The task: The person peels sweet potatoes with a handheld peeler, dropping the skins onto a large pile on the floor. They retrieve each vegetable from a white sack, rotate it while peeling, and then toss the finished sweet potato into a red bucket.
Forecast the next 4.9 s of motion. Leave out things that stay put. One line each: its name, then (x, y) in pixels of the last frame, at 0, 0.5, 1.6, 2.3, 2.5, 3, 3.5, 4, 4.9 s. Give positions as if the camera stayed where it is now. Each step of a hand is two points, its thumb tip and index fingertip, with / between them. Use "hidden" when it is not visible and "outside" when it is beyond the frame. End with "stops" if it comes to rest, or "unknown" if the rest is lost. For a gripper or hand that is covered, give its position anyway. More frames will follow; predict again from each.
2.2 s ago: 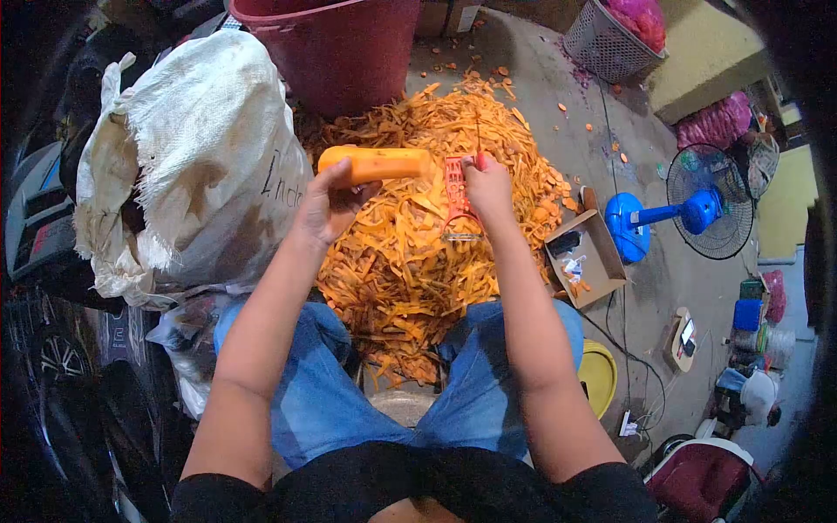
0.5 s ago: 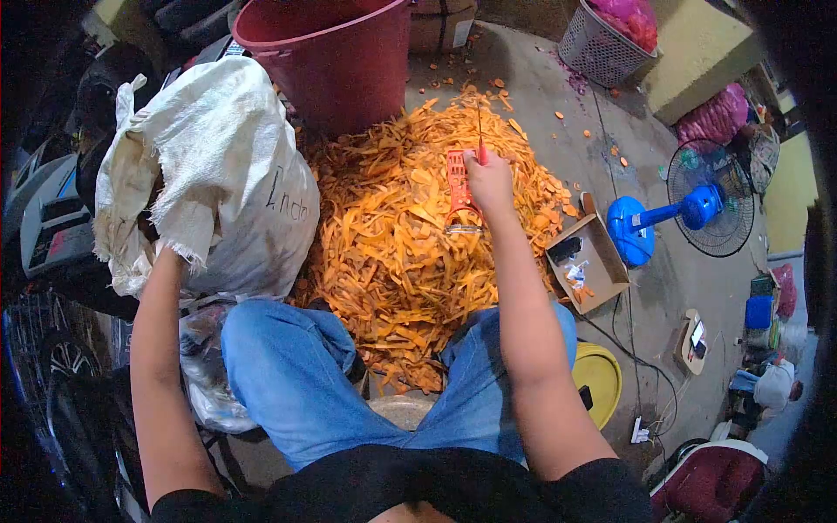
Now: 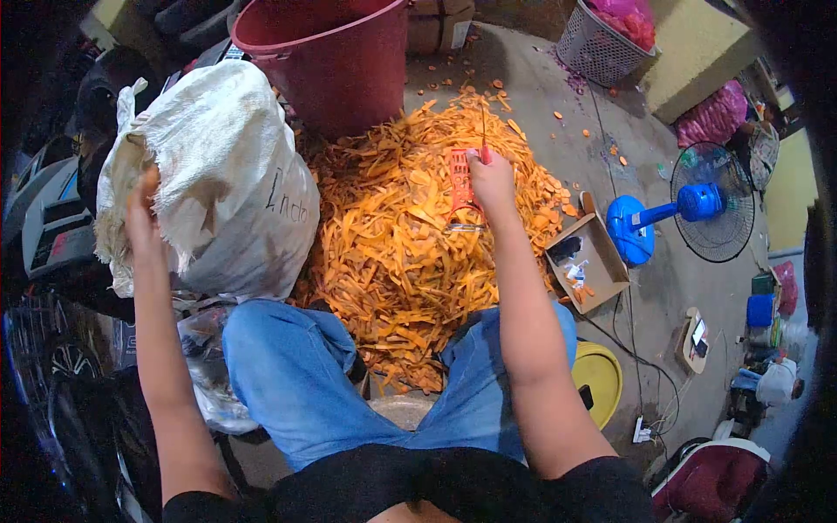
orange sweet potato: (150, 180) (287, 144) (404, 241) (405, 248) (421, 257) (423, 260) (415, 257) (423, 264) (403, 245)
orange-red plastic peeler: (463, 187) (457, 184) (401, 204) (405, 208) (496, 168) (489, 166) (484, 167) (491, 165) (403, 206)
red-handled knife: (485, 141) (485, 135) (442, 152) (438, 168) (542, 150) (529, 151) (521, 151) (532, 151) (437, 173)
left hand: (146, 184)/(157, 174) (242, 165)/(274, 142) (384, 201)/(412, 206) (394, 209)/(418, 223) (413, 226)/(435, 245) (409, 224)/(434, 247) (402, 219)/(426, 243) (414, 226)/(434, 248) (395, 206)/(419, 214)
right hand: (469, 151)/(471, 165) (463, 147)/(462, 163) (416, 158)/(417, 178) (431, 158)/(433, 173) (511, 143)/(504, 156) (508, 139)/(499, 149) (500, 142)/(492, 153) (511, 140)/(502, 149) (426, 162)/(431, 177)

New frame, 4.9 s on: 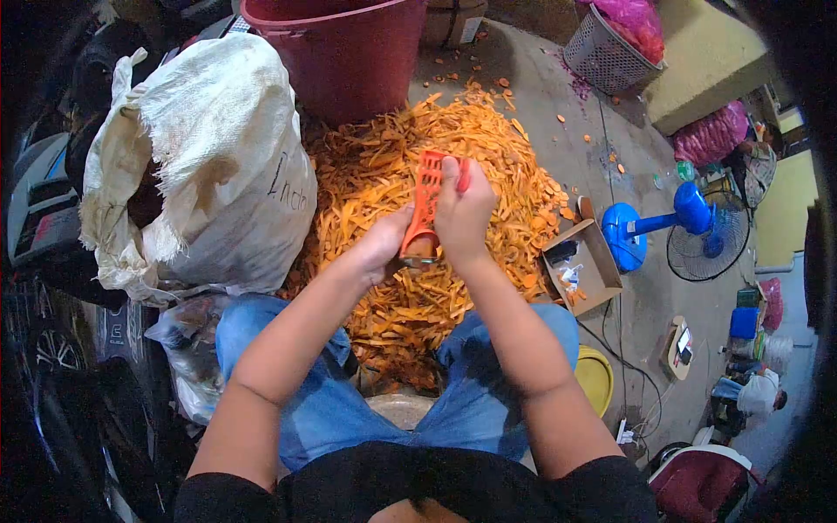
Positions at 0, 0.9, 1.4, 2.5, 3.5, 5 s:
orange sweet potato: (420, 245) (425, 232) (435, 247) (437, 244) (423, 243) (433, 236)
orange-red plastic peeler: (426, 204) (476, 175) (509, 166) (514, 165) (430, 203) (472, 172)
red-handled knife: (464, 173) (535, 148) (565, 149) (570, 151) (481, 161) (517, 152)
left hand: (415, 203)/(438, 213) (421, 213)/(445, 231) (429, 221)/(451, 244) (433, 221)/(450, 238) (408, 202)/(436, 211) (421, 209)/(448, 228)
right hand: (455, 161)/(457, 176) (507, 145)/(494, 156) (535, 144)/(524, 157) (538, 145)/(523, 154) (457, 161)/(450, 181) (502, 142)/(495, 156)

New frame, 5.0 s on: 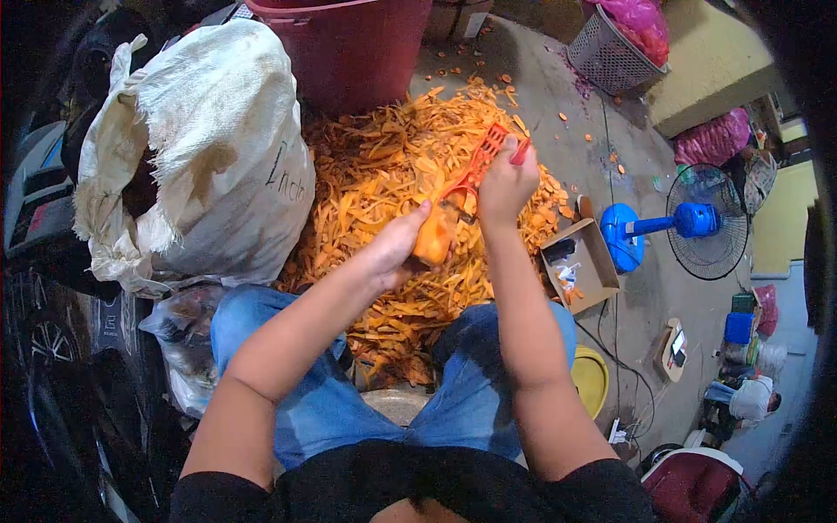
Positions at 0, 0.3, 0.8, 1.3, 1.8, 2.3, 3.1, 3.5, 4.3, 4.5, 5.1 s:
orange sweet potato: (435, 231) (453, 267) (420, 232) (432, 234) (444, 249) (418, 242) (386, 176) (406, 197) (403, 184) (408, 183) (388, 171)
orange-red plastic peeler: (477, 167) (535, 166) (430, 194) (518, 162) (504, 164) (433, 196) (437, 221) (436, 236) (428, 228) (436, 223) (422, 219)
red-handled knife: (523, 149) (579, 163) (479, 151) (573, 153) (544, 152) (491, 155) (440, 176) (444, 186) (447, 154) (455, 148) (424, 176)
left hand: (424, 203)/(451, 224) (433, 227)/(458, 252) (407, 191)/(435, 205) (420, 215)/(449, 236) (426, 222)/(454, 245) (410, 199)/(441, 219) (396, 197)/(384, 177) (409, 214)/(402, 192) (395, 195)/(388, 168) (402, 204)/(394, 176) (399, 196)/(389, 173)
right hand: (508, 138)/(501, 152) (560, 150)/(548, 159) (460, 152)/(453, 172) (544, 147)/(532, 159) (534, 146)/(524, 157) (471, 150)/(464, 171) (445, 182)/(451, 182) (439, 195)/(443, 197) (425, 173)/(411, 171) (435, 164)/(421, 171) (422, 188)/(428, 184)

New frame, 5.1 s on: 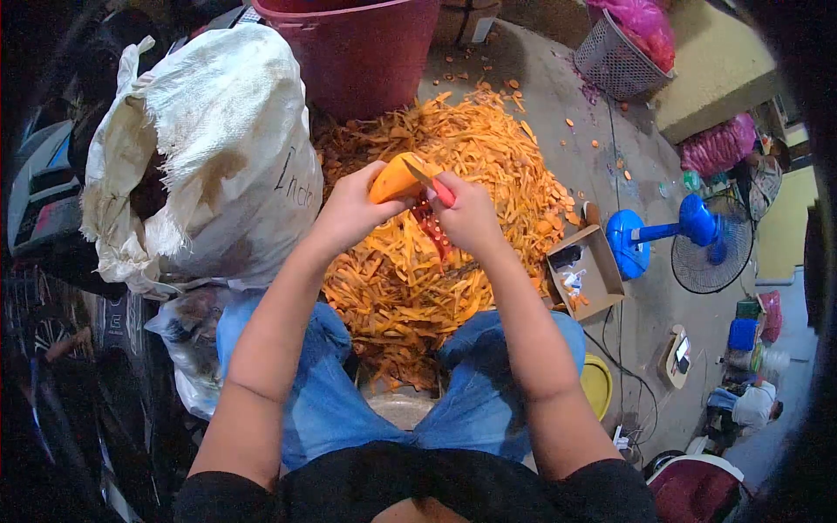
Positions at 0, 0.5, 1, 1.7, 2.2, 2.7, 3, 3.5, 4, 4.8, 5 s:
orange sweet potato: (398, 179) (447, 265) (404, 209) (421, 224) (411, 225) (439, 253) (419, 221) (415, 220) (416, 204) (346, 16) outside
orange-red plastic peeler: (430, 228) (451, 214) (410, 265) (447, 217) (439, 194) (513, 165) (468, 174) (457, 182) (492, 180) (533, 179) (530, 180)
red-handled knife: (433, 184) (461, 188) (464, 174) (469, 153) (494, 146) (558, 159) (533, 142) (524, 149) (546, 133) (589, 133) (582, 136)
left hand: (408, 204)/(398, 182) (437, 273)/(450, 236) (405, 188)/(410, 179) (408, 193)/(432, 205) (407, 199)/(432, 210) (431, 220)/(447, 233) (412, 194)/(434, 205) (408, 188)/(431, 193) (397, 225)/(405, 189) outside (170, 17)/(173, 1)
right hand: (431, 197)/(437, 192) (449, 198)/(450, 199) (391, 230)/(388, 226) (450, 167)/(441, 178) (461, 155)/(456, 171) (531, 148)/(530, 155) (504, 144)/(496, 159) (497, 149)/(481, 161) (519, 140)/(510, 156) (557, 139)/(550, 157) (552, 142)/(545, 153)

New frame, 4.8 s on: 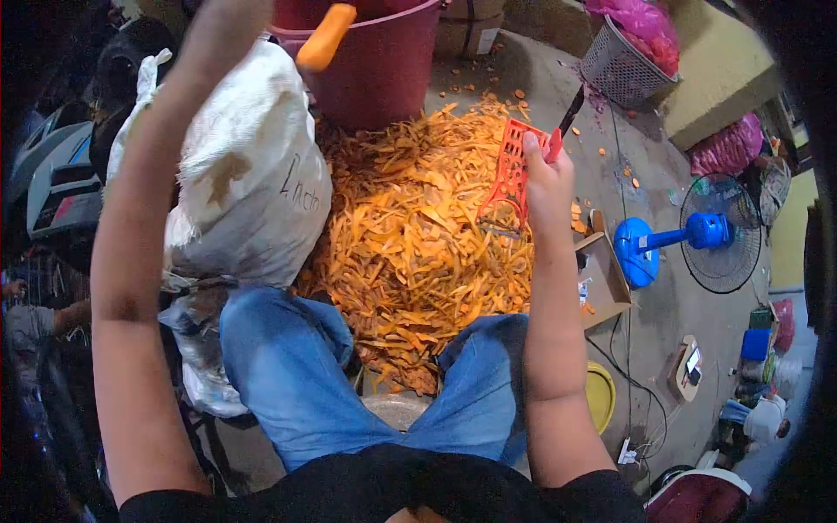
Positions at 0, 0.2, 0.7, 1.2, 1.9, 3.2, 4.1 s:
orange sweet potato: (326, 37) (321, 4) hidden hidden hidden hidden hidden
thick orange sweet potato: hidden hidden hidden hidden (340, 165) (383, 202) (379, 192)
orange-red plastic peeler: (510, 175) (508, 177) (489, 181) (481, 186) (433, 215) (431, 206) (423, 243)
red-handled knife: (564, 127) (558, 131) (534, 127) (519, 130) (472, 150) (435, 166) (400, 210)
left hand: outside (181, 40)/(183, 26) (225, 176)/(228, 176) (204, 162)/(207, 157) (291, 163)/(303, 127) (373, 174)/(402, 183) (361, 170)/(391, 176)
right hand: (530, 135)/(527, 153) (526, 139)/(522, 150) (503, 141)/(503, 151) (490, 142)/(496, 160) (440, 173)/(436, 182) (442, 186)/(449, 179) (416, 216)/(424, 207)

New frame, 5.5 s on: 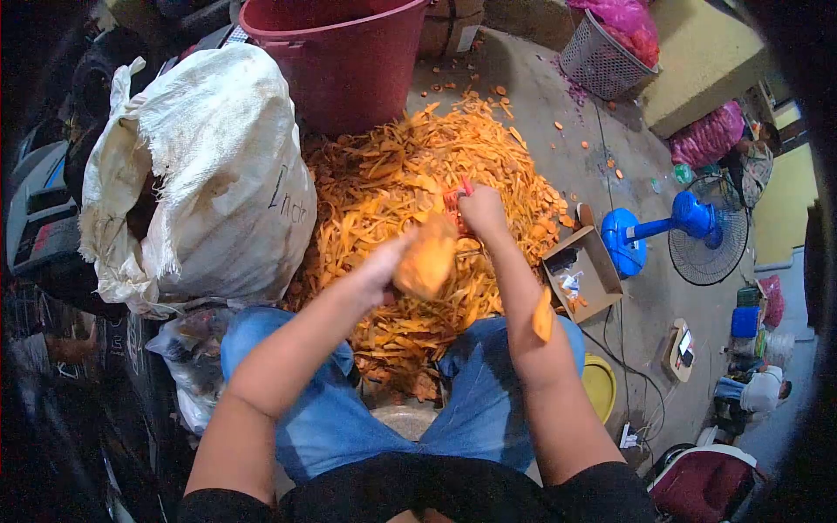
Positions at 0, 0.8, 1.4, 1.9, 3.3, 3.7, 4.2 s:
thick orange sweet potato: (428, 258) (385, 208) (418, 254) (418, 241) (438, 271) (410, 235) (446, 268)
orange-red plastic peeler: (454, 207) (432, 231) (423, 219) (447, 194) (510, 175) (433, 205) (518, 170)
red-handled knife: (466, 187) (422, 195) (460, 184) (500, 152) (546, 167) (485, 164) (555, 163)
left hand: (418, 231)/(439, 243) (366, 183)/(397, 190) (407, 214)/(431, 219) (414, 213)/(437, 227) (432, 235)/(447, 253) (403, 201)/(430, 214) (433, 227)/(453, 233)
right hand: (462, 196)/(465, 199) (436, 210)/(445, 208) (444, 174)/(446, 192) (477, 159)/(471, 175) (530, 154)/(523, 166) (463, 165)/(455, 180) (537, 152)/(529, 161)

